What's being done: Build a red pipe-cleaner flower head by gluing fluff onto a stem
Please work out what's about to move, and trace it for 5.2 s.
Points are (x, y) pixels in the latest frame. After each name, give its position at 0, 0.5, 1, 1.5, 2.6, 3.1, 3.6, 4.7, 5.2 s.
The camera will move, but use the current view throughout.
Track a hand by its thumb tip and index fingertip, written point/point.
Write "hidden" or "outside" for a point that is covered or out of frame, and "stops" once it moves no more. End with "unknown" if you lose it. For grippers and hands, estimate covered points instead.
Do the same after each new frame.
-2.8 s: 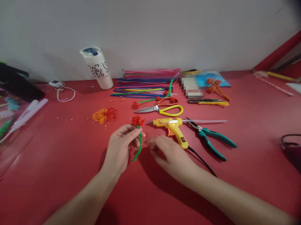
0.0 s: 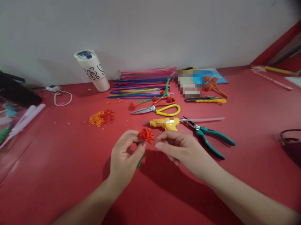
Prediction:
red pipe-cleaner flower with green stem: (146, 137) (150, 139) (150, 139) (150, 141) (150, 141) (150, 140) (152, 141) (152, 141) (150, 137)
left hand: (143, 142)/(147, 146) (144, 145)/(149, 148) (149, 144)/(150, 153) (152, 145)/(153, 153) (149, 149)/(151, 157) (148, 145)/(150, 155) (150, 149)/(153, 154) (148, 149)/(150, 153) (150, 144)/(149, 147)
right hand: (156, 144)/(157, 147) (154, 142)/(162, 148) (155, 142)/(161, 151) (158, 145)/(155, 149) (159, 145)/(156, 146) (164, 143)/(160, 144) (163, 147)/(162, 154) (164, 146)/(160, 149) (168, 135)/(166, 136)

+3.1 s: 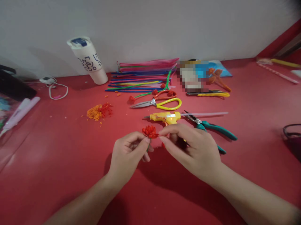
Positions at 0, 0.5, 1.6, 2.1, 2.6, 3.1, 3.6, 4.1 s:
red pipe-cleaner flower with green stem: (150, 134) (152, 135) (152, 135) (150, 131) (149, 143) (152, 143) (158, 140) (149, 134)
left hand: (147, 139)/(149, 149) (149, 143)/(152, 148) (148, 143)/(149, 147) (149, 138)/(148, 141) (150, 146)/(152, 143) (144, 144)/(154, 143) (154, 150)/(154, 136) (144, 137)/(146, 128)
right hand: (165, 137)/(160, 137) (163, 141)/(162, 148) (164, 140)/(160, 143) (169, 129)/(167, 130) (170, 140)/(167, 149) (161, 155)/(159, 127) (169, 145)/(163, 120) (168, 122)/(179, 127)

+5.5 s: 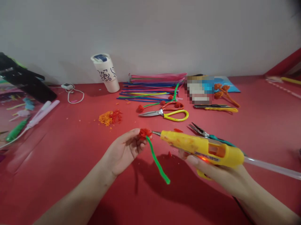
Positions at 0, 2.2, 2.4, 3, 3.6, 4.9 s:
red pipe-cleaner flower with green stem: (147, 136) (148, 137) (143, 134) (145, 136) (151, 142) (163, 156)
yellow hot glue gun: (205, 149) hidden (194, 147) (179, 127) stops
left hand: (138, 133)/(141, 132) (144, 133)/(146, 131) (139, 130)/(141, 128) (140, 131)/(142, 130) (147, 137)/(151, 136) (162, 151)/(164, 149)

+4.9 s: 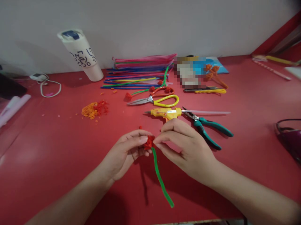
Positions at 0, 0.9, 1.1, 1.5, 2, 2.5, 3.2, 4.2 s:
red pipe-cleaner flower with green stem: (150, 144) (153, 141) (153, 141) (154, 139) (160, 144) (160, 146) (158, 140) (159, 141)
left hand: (150, 139)/(152, 137) (146, 150)/(154, 137) (146, 151)/(154, 136) (145, 149)/(156, 139) (149, 152)/(161, 143) (150, 153)/(161, 145) (148, 153)/(158, 146) (148, 151)/(160, 147)
right hand: (160, 141)/(155, 146) (161, 142)/(161, 145) (161, 142)/(162, 145) (164, 141)/(166, 145) (172, 135)/(164, 138) (169, 139)/(165, 146) (168, 140)/(166, 146) (168, 134)/(169, 140)

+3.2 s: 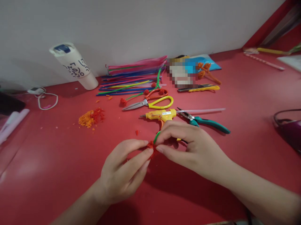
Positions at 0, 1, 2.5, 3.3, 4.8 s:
red pipe-cleaner flower with green stem: (151, 146) (152, 146) (139, 137) (133, 136) (127, 134)
yellow hot glue gun: (164, 116) (164, 116) (164, 116) (161, 117) (171, 132)
left hand: (143, 159)/(151, 152) (143, 157)/(152, 152) (132, 140)/(133, 134) (126, 135)/(128, 131) (123, 129)/(126, 129)
right hand: (160, 145)/(159, 151) (160, 139)/(161, 145) (168, 122)/(169, 129) (164, 122)/(173, 125) (165, 143)/(150, 130)

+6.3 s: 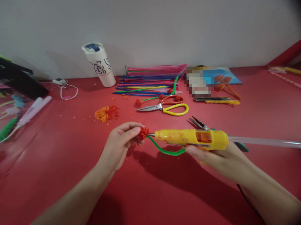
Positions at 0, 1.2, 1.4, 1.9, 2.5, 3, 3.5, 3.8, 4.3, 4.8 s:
red pipe-cleaner flower with green stem: (144, 133) (141, 131) (136, 127) (133, 125) (153, 146) (155, 153) (156, 152) (155, 139) (157, 142) (156, 142)
yellow hot glue gun: (193, 139) (178, 124) stops
small red pipe-cleaner petal: hidden (150, 134) (150, 134) (155, 138) (162, 146) (158, 151) hidden hidden hidden hidden
left hand: (142, 128)/(143, 128) (137, 126)/(139, 125) (131, 123)/(134, 122) (127, 121)/(131, 119) (152, 139)/(153, 139) (156, 145)/(158, 146) (155, 143)/(157, 143) (151, 145)/(156, 138) (152, 149)/(158, 140) (153, 148)/(157, 141)
right hand: (182, 147)/(172, 144) (179, 131)/(187, 134) (172, 142)/(171, 144) (151, 137)/(150, 143) (168, 143)/(167, 146) (166, 150)/(161, 158) (166, 149)/(162, 152) (167, 146)/(166, 148) (165, 146)/(165, 150) (163, 145)/(163, 150)

